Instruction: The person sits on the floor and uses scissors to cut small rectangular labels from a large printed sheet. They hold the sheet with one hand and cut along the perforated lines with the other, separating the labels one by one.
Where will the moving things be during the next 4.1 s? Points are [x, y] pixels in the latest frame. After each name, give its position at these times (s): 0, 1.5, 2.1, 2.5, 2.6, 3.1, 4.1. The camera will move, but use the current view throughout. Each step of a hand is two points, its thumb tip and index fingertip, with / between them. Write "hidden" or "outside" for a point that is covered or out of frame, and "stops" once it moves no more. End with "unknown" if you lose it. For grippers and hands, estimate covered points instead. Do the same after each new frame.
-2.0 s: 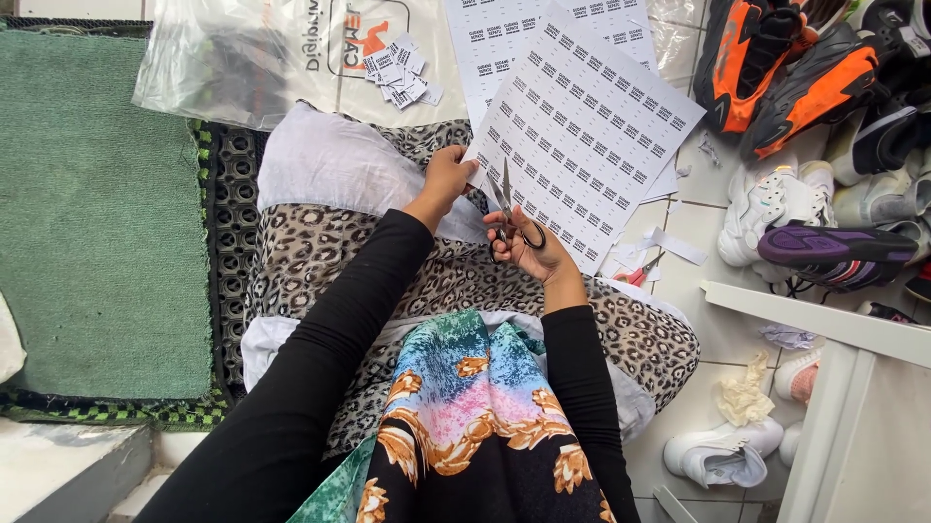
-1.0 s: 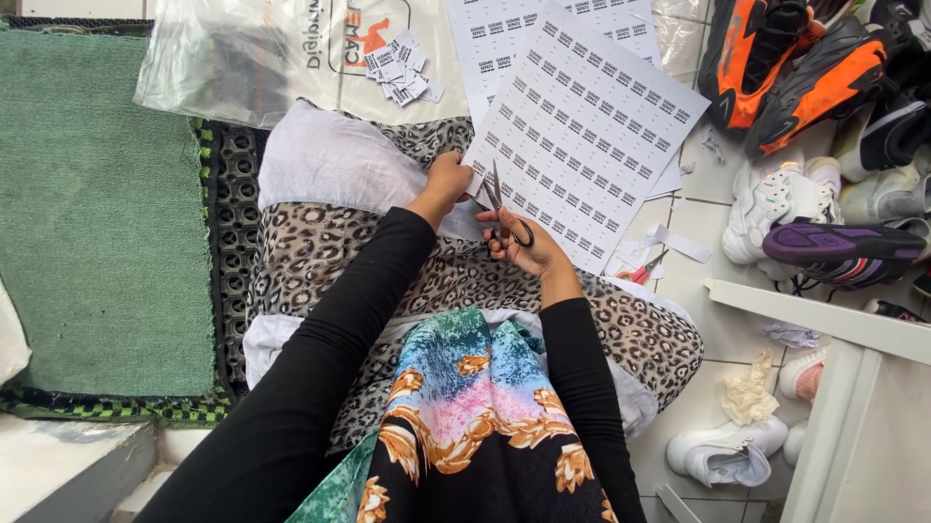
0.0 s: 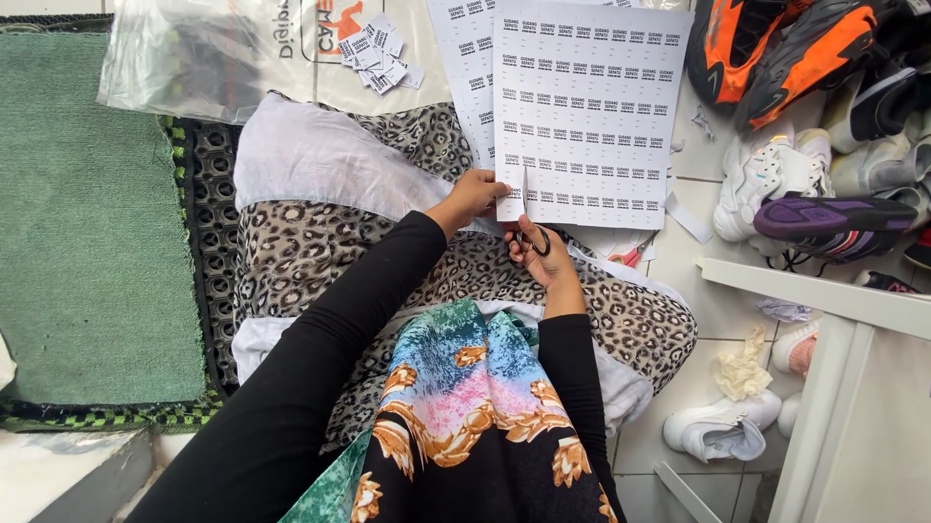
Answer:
black-handled scissors: [527, 218] [529, 240] [623, 209] [626, 215] [630, 222] [584, 253] [528, 191]
large printed label sheet: [588, 116] [583, 110] [578, 104] [568, 107] [580, 114] [591, 139] [599, 130]
left hand: [508, 189]/[510, 188] [495, 185]/[490, 177] [474, 164]/[470, 155] [459, 155]/[456, 143] [462, 155]/[460, 143] [476, 158]/[472, 147] [487, 170]/[485, 165]
right hand: [519, 215]/[513, 230] [520, 246]/[514, 251] [592, 211]/[614, 215] [608, 231]/[624, 215] [610, 244]/[625, 225] [554, 246]/[573, 243] [528, 188]/[514, 200]

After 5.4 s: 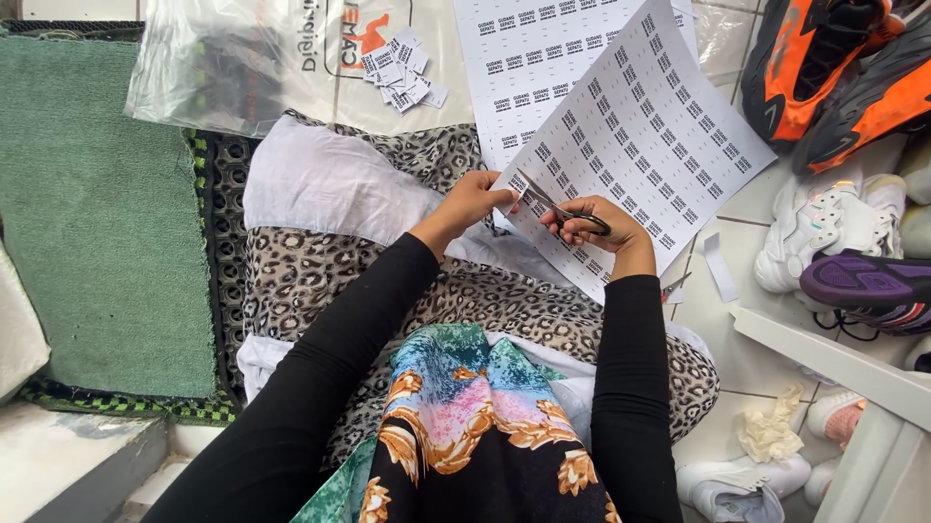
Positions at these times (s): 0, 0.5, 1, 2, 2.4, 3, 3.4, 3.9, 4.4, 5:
black-handled scissors: [561, 212] [549, 216] [531, 232] [520, 242] [515, 239] [515, 239] [523, 250] [547, 230] [554, 215] [552, 204]
large printed label sheet: [637, 151] [631, 149] [637, 160] [631, 159] [629, 151] [629, 153] [623, 155] [619, 150] [620, 143] [624, 137]
right hand: [560, 229]/[548, 221] [547, 222]/[534, 227] [526, 227]/[513, 236] [519, 230]/[505, 236] [513, 224]/[500, 230] [515, 225]/[499, 233] [517, 245]/[505, 255] [541, 242]/[537, 243] [548, 228]/[542, 224] [545, 221]/[540, 213]

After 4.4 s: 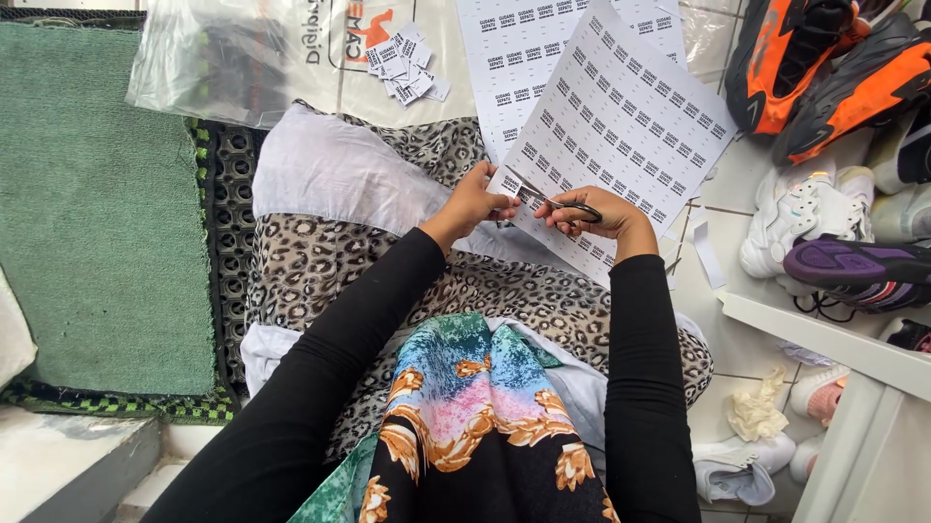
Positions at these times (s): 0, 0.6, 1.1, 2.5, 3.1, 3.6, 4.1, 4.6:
black-handled scissors: [554, 205] [551, 195] [554, 189] [547, 186] [560, 182] [554, 246] [538, 246] [540, 244]
small rectangular paper label: hidden hidden hidden [509, 176] [499, 168] [519, 178] [525, 199] [525, 200]
left hand: [512, 202]/[504, 178] [515, 196]/[506, 177] [515, 189]/[511, 183] [516, 192]/[513, 187] [508, 175]/[511, 176] [517, 187]/[518, 179] [522, 210]/[524, 179] [525, 212]/[526, 181]
right hand: [549, 217]/[542, 214] [546, 211]/[540, 204] [548, 204]/[541, 199] [540, 208]/[539, 200] [545, 203]/[545, 196] [525, 252]/[533, 246] [518, 253]/[519, 247] [526, 252]/[522, 243]

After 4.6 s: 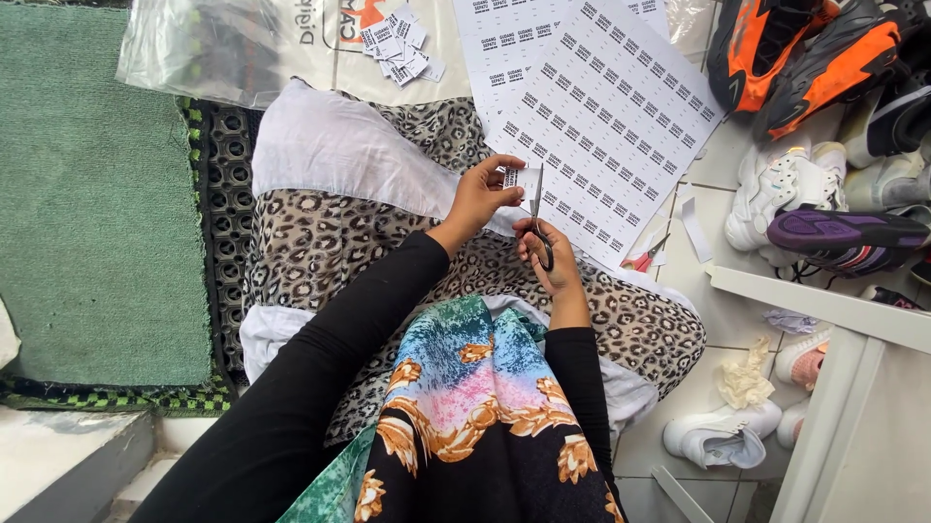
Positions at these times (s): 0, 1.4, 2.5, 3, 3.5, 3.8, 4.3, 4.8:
left hand: [522, 192]/[522, 162] [522, 195]/[523, 167] [513, 180]/[507, 156] [523, 188]/[522, 158] [526, 192]/[524, 163] [526, 192]/[524, 164] [526, 199]/[520, 169] [527, 203]/[522, 181]

